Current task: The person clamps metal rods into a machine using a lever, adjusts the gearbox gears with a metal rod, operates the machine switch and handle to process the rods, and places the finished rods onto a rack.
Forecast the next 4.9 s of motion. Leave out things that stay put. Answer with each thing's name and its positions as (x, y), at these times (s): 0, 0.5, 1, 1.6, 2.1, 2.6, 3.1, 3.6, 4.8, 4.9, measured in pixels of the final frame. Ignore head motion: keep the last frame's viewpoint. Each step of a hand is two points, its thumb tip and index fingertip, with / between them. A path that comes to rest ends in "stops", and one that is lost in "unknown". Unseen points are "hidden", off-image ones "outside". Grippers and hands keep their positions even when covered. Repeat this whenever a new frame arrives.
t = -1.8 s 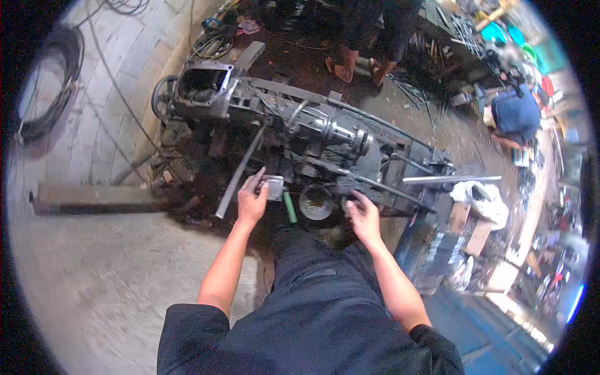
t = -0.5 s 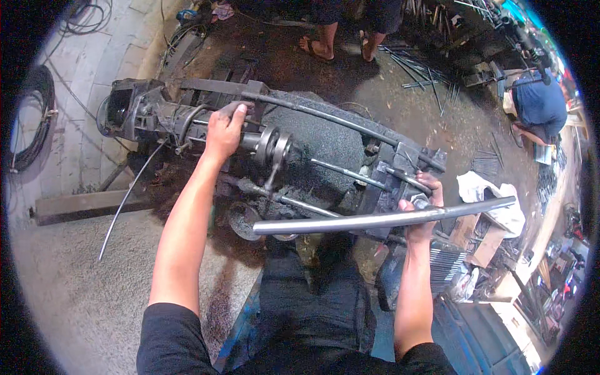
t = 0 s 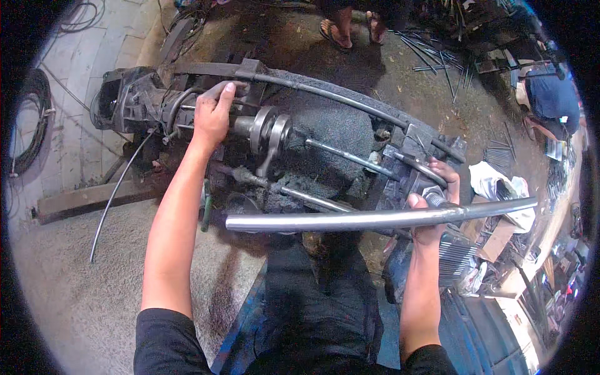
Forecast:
sliding clamp with long steel T-handle: (417, 217) (395, 209) (395, 210) (392, 212) (402, 204) (411, 249) (391, 227) (386, 207) (393, 217) (393, 216)
right hand: (409, 193)/(433, 171) (394, 186)/(418, 165) (391, 189)/(416, 164) (388, 188)/(414, 164) (393, 177)/(419, 154) (398, 187)/(418, 144) (390, 184)/(420, 156) (410, 171)/(416, 158) (399, 173)/(400, 151) (399, 168)/(400, 140)

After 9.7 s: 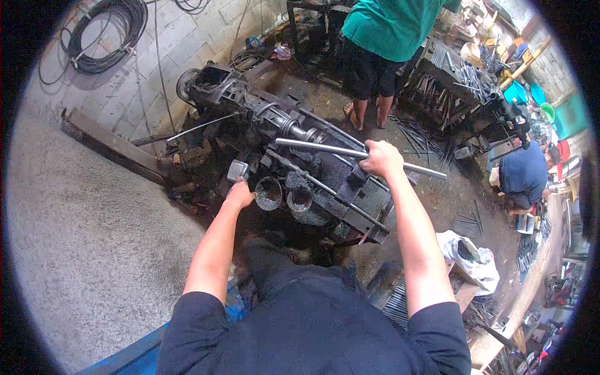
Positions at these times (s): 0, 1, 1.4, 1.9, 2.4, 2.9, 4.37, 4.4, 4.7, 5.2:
left hand: (255, 194)/(239, 178) (260, 201)/(242, 184) (263, 198)/(242, 183) (265, 198)/(243, 179) (266, 196)/(248, 187) (265, 199)/(247, 191) (266, 204)/(246, 183) (266, 204)/(247, 183) (265, 206)/(243, 179) (264, 206)/(246, 183)

